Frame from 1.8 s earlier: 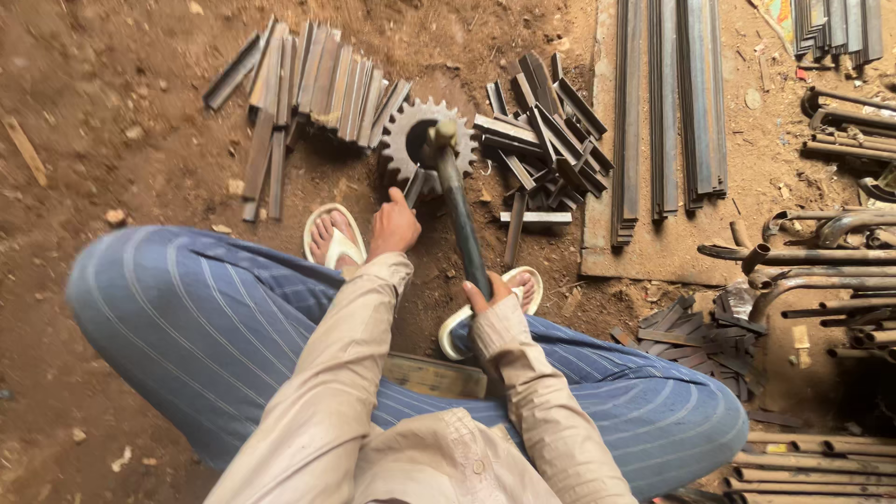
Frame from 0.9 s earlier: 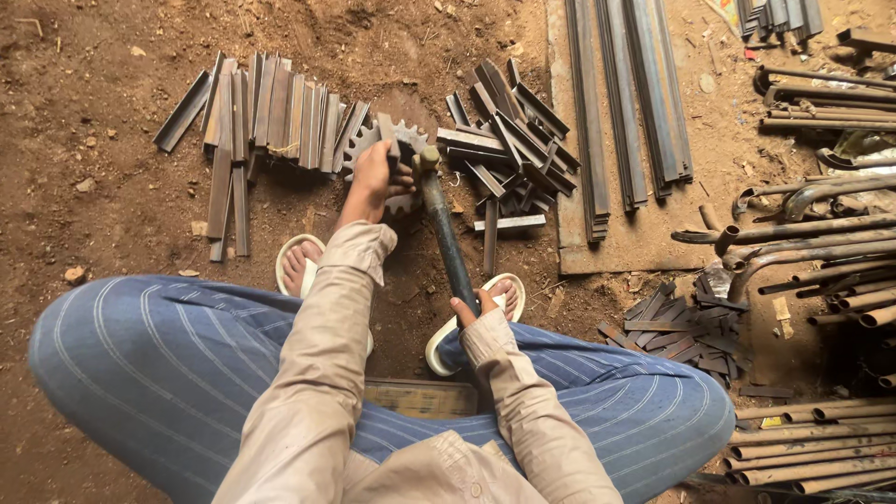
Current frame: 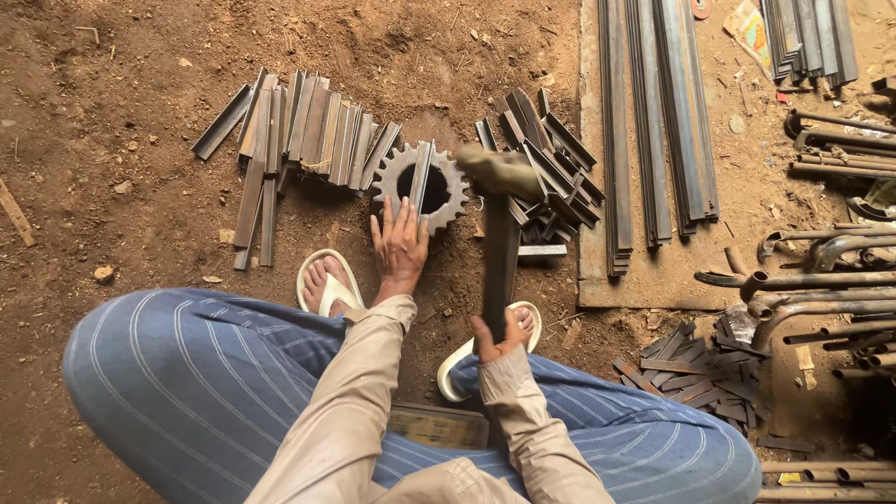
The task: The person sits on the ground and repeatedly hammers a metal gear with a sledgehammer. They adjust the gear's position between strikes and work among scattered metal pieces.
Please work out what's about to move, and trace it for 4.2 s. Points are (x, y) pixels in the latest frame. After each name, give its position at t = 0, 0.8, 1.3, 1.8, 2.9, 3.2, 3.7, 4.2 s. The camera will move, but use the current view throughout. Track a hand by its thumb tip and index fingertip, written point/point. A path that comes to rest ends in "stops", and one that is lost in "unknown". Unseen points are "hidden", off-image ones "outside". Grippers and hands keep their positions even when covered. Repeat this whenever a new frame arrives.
ball-peen hammer: (500, 235) (469, 242) (460, 252) (467, 254) (494, 174) (450, 231) (446, 248) (455, 252)
short angle iron piece: (420, 178) (417, 174) (417, 179) (409, 177) (411, 179) (418, 197) (415, 202) hidden
left hand: (424, 222)/(412, 206) (409, 198)/(410, 203) (420, 164)/(424, 173) (417, 187)/(398, 197) (415, 220)/(397, 220) (398, 214)/(396, 217) (390, 210)/(388, 212) (388, 160)/(373, 151)
right hand: (472, 320)/(480, 322) (460, 307)/(488, 299) (457, 319)/(479, 318) (459, 320)/(478, 320) (458, 274)/(473, 269) (445, 309)/(474, 292) (442, 318)/(462, 304) (454, 327)/(469, 309)

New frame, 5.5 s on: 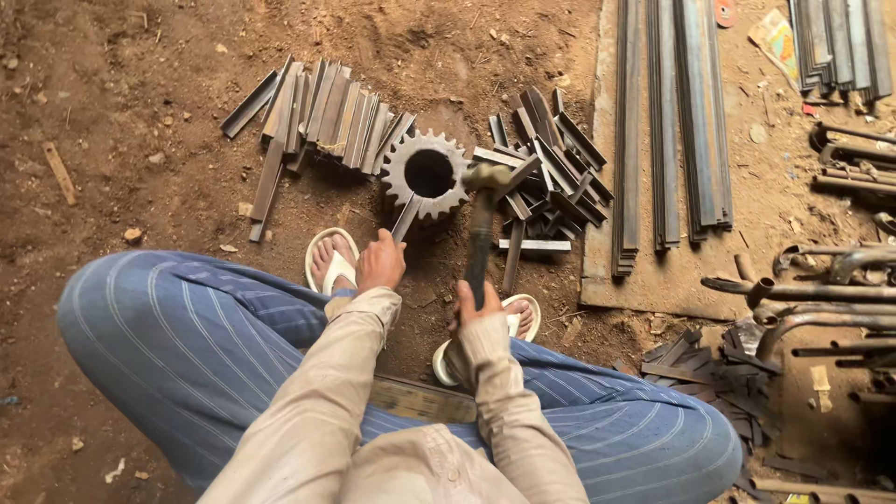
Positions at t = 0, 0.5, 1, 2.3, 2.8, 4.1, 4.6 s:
ball-peen hammer: (482, 231) (455, 231) (614, 185) (497, 214) (443, 233) (518, 168) (448, 227)
left hand: (404, 241)/(386, 243) (407, 249)/(387, 251) (403, 240)/(388, 253) (410, 245)/(410, 247) (409, 248)/(392, 250) stops
right hand: (459, 285)/(458, 291) (449, 282)/(465, 280) (495, 259)/(501, 244) (480, 274)/(485, 283) (446, 289)/(465, 286) (493, 280)/(503, 259) (453, 296)/(463, 296)

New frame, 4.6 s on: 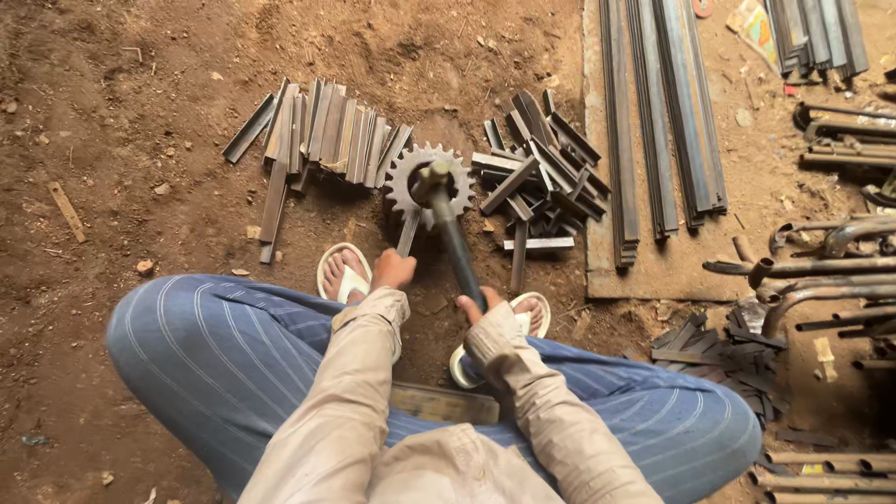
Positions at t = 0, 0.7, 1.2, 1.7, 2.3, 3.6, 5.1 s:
ball-peen hammer: (452, 235) (480, 241) (481, 241) (487, 246) (468, 229) (486, 232) (478, 237)
short angle iron piece: (409, 232) (416, 178) (425, 169) (430, 186) (418, 168) (418, 193) (433, 173)
left hand: (407, 258)/(394, 255) (413, 178)/(429, 187) (423, 160)/(439, 175) (433, 225)/(419, 206) (427, 219)/(415, 197) (424, 232)/(410, 210) (438, 174)/(436, 177)
right hand: (462, 301)/(472, 300) (477, 302)/(496, 300) (477, 301)/(499, 296) (473, 307)/(493, 304) (458, 298)/(471, 300) (479, 292)/(503, 292) (472, 296)/(496, 290)

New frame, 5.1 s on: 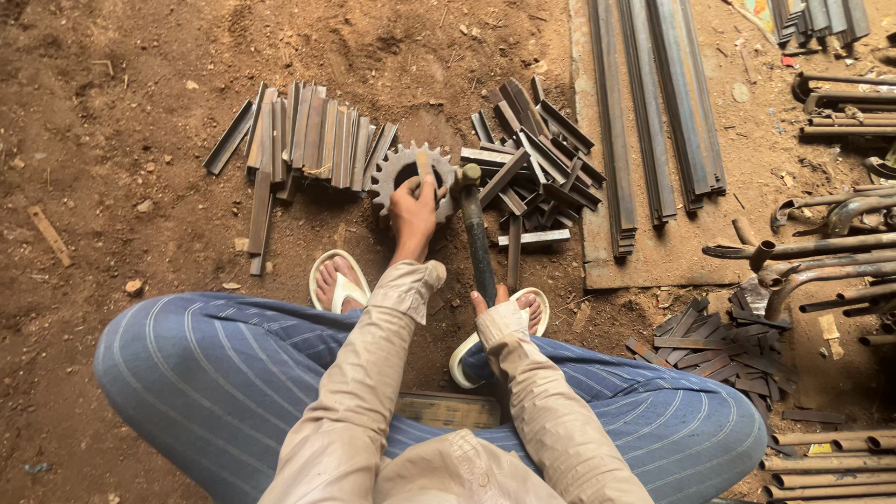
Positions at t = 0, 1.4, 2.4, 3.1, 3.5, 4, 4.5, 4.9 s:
ball-peen hammer: (476, 235) (506, 217) (475, 242) (444, 250) (512, 212) (492, 229) (436, 250) (479, 248)
short rusty angle iron piece: (260, 213) (268, 195) (393, 234) (406, 245) (401, 245) (403, 244) (400, 243) (406, 208)
left hand: (430, 174)/(429, 177) (265, 227)/(253, 226) (403, 257)/(377, 251) (408, 277)/(392, 267) (409, 263)/(390, 270) (409, 265)/(393, 272) (409, 265)/(391, 270) (418, 218)/(401, 233)
right hand: (473, 297)/(497, 288) (519, 276)/(534, 241) (483, 311)/(512, 282) (455, 325)/(474, 302) (494, 318)/(506, 293) (491, 314)/(501, 312) (459, 318)/(467, 317) (480, 308)/(502, 302)

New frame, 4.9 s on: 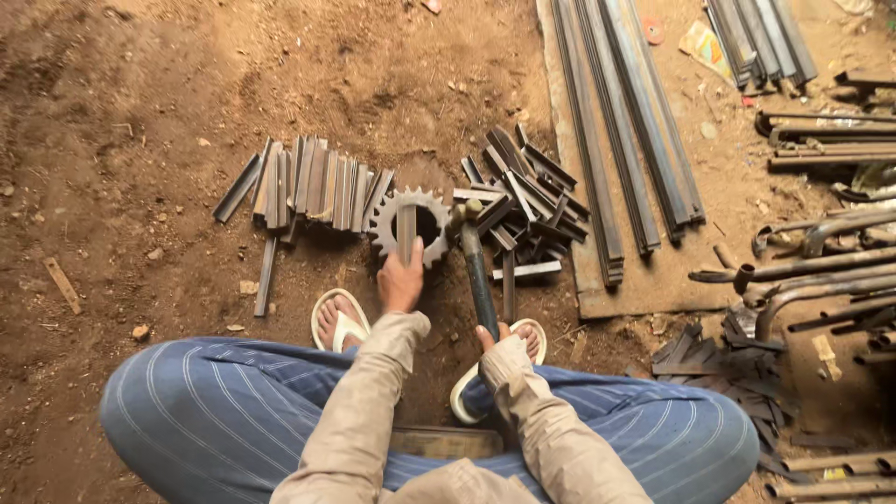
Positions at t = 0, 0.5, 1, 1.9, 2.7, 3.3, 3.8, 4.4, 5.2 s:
ball-peen hammer: (477, 273) (472, 276) (534, 235) (440, 276) (486, 223) (437, 264) (474, 278) (476, 274) (495, 293)
short rusty angle iron piece: (406, 234) (406, 228) (401, 271) (403, 266) (400, 262) (401, 265) (407, 206) (419, 197) (418, 217)
left hand: (418, 244)/(403, 260) (420, 252)/(405, 252) (407, 295)/(387, 291) (409, 290)/(390, 293) (410, 283)/(388, 278) (411, 283)/(392, 289) (408, 220)/(413, 218) (422, 198)/(431, 200) (420, 258)/(413, 237)
right hand: (480, 331)/(502, 325) (473, 329)/(496, 319) (488, 309)/(492, 302) (450, 333)/(456, 328) (485, 303)/(487, 291) (460, 329)/(469, 321) (474, 335)/(496, 324) (473, 330)/(493, 323) (459, 334)/(470, 327)

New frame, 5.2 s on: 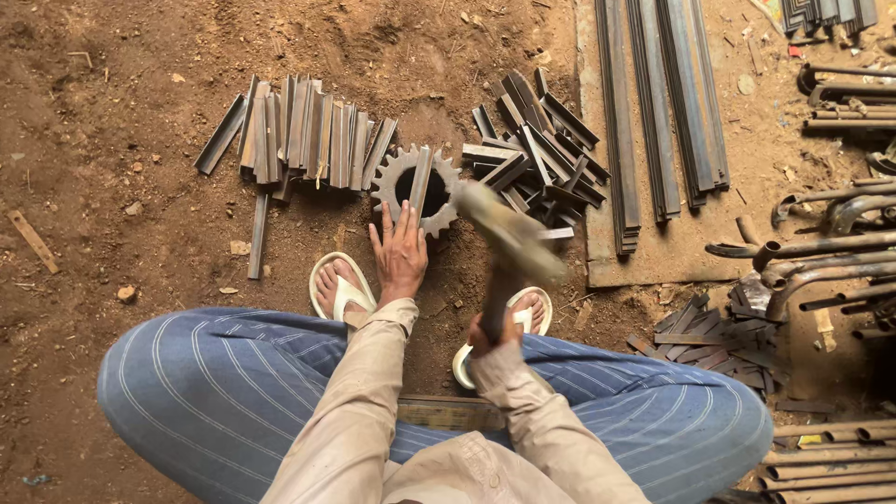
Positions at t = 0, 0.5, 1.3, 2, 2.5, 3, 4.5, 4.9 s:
ball-peen hammer: (504, 273) (593, 198) (467, 254) (463, 254) (459, 254) (465, 253) (477, 241) (464, 257)
short rusty angle iron piece: (419, 186) (418, 187) (403, 199) (407, 191) (417, 184) (415, 184) (403, 173) hidden
left hand: (421, 231)/(413, 208) (418, 233)/(409, 209) (402, 223)/(395, 207) (405, 220)/(407, 210) (417, 191)/(426, 194) (412, 193)/(421, 194) (405, 206)/(396, 206) (440, 200)/(428, 184)
right hand: (466, 316)/(476, 308) (510, 261)/(505, 252) (472, 304)/(484, 309) (466, 300)/(479, 306) (464, 308)/(475, 313) (468, 305)/(477, 311) (470, 297)/(497, 286) (459, 320)/(493, 307)

